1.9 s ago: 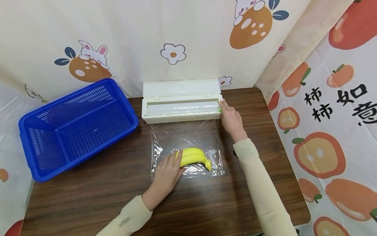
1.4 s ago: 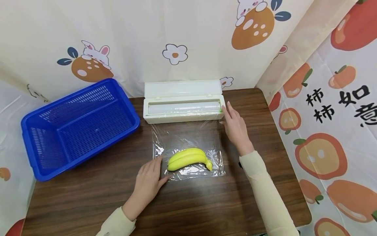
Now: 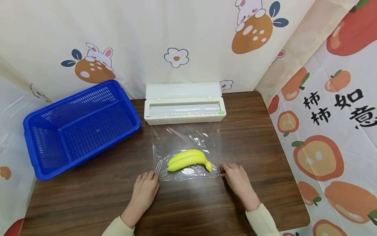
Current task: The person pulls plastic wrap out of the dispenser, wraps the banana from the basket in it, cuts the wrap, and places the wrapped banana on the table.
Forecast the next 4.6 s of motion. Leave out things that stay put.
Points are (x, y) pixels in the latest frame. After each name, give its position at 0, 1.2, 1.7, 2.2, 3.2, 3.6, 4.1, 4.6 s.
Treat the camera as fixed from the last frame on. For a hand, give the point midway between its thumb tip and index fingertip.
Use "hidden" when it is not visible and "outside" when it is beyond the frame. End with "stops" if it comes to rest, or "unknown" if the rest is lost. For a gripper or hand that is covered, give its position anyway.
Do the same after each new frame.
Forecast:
yellow banana bunch: (189, 159) (190, 157) (190, 157) (191, 157) (190, 151) (188, 146) (186, 143) (186, 141)
clear plastic wrap sheet: (187, 151) (186, 145) (186, 145) (186, 143) (186, 142) stops
left hand: (155, 182) (173, 167) (177, 172) (179, 168) (176, 156) (172, 145) (172, 135) (172, 131)
right hand: (223, 175) (211, 167) (207, 167) (206, 166) (208, 160) (206, 151) (203, 140) (202, 133)

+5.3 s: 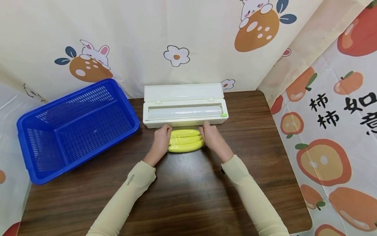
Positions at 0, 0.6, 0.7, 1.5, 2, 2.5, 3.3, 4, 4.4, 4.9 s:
left hand: (171, 129) (169, 129) (167, 128) (165, 128) (188, 114) (211, 110) (223, 115) stops
right hand: (202, 129) (203, 129) (202, 128) (216, 126) (227, 119) (224, 114) stops

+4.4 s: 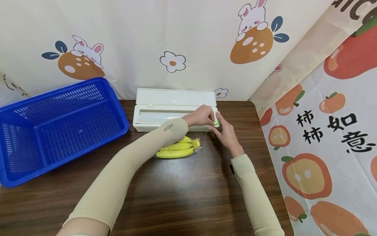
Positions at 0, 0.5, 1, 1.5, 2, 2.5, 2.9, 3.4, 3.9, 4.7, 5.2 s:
green slide cutter: (216, 123) (216, 123) (215, 123) (214, 123) (212, 123) (211, 123) (205, 123) (206, 123) (206, 124) (203, 124) (201, 124)
left hand: (214, 125) (214, 125) (213, 125) (212, 125) (209, 125) (207, 125) (202, 125) (204, 126) (207, 126) (203, 126) (201, 126)

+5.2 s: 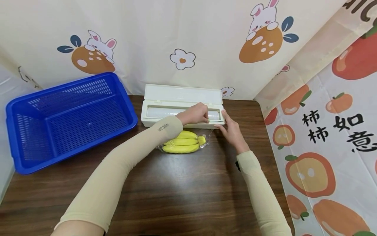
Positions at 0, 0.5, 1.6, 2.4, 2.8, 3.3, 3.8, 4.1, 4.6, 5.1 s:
green slide cutter: (208, 121) (206, 122) (196, 121) (192, 120) (190, 120) (189, 120) (186, 120) (186, 120) (183, 119) (177, 119)
left hand: (208, 123) (205, 124) (196, 123) (192, 122) (191, 122) (189, 122) (187, 121) (186, 121) (183, 121) (177, 121)

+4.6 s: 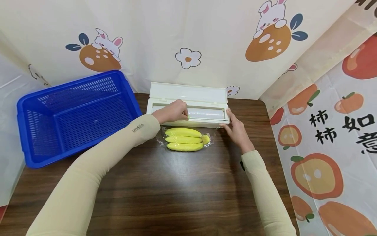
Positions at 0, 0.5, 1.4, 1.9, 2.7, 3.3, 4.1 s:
green slide cutter: (188, 118) (182, 118) (176, 118) (173, 117) (169, 117) (166, 117) (160, 117)
left hand: (188, 120) (182, 120) (175, 119) (173, 119) (169, 118) (165, 119) (160, 118)

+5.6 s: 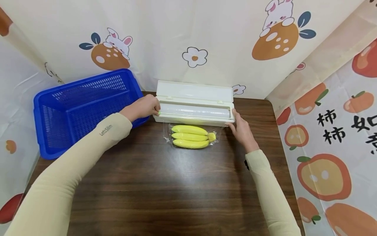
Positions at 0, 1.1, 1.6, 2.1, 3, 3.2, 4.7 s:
left hand: (158, 114) (159, 114) (161, 115) (165, 120) (174, 128) (177, 130) (181, 130)
right hand: (232, 116) (231, 115) (229, 115) (226, 119) (221, 125) (221, 125) (213, 128)

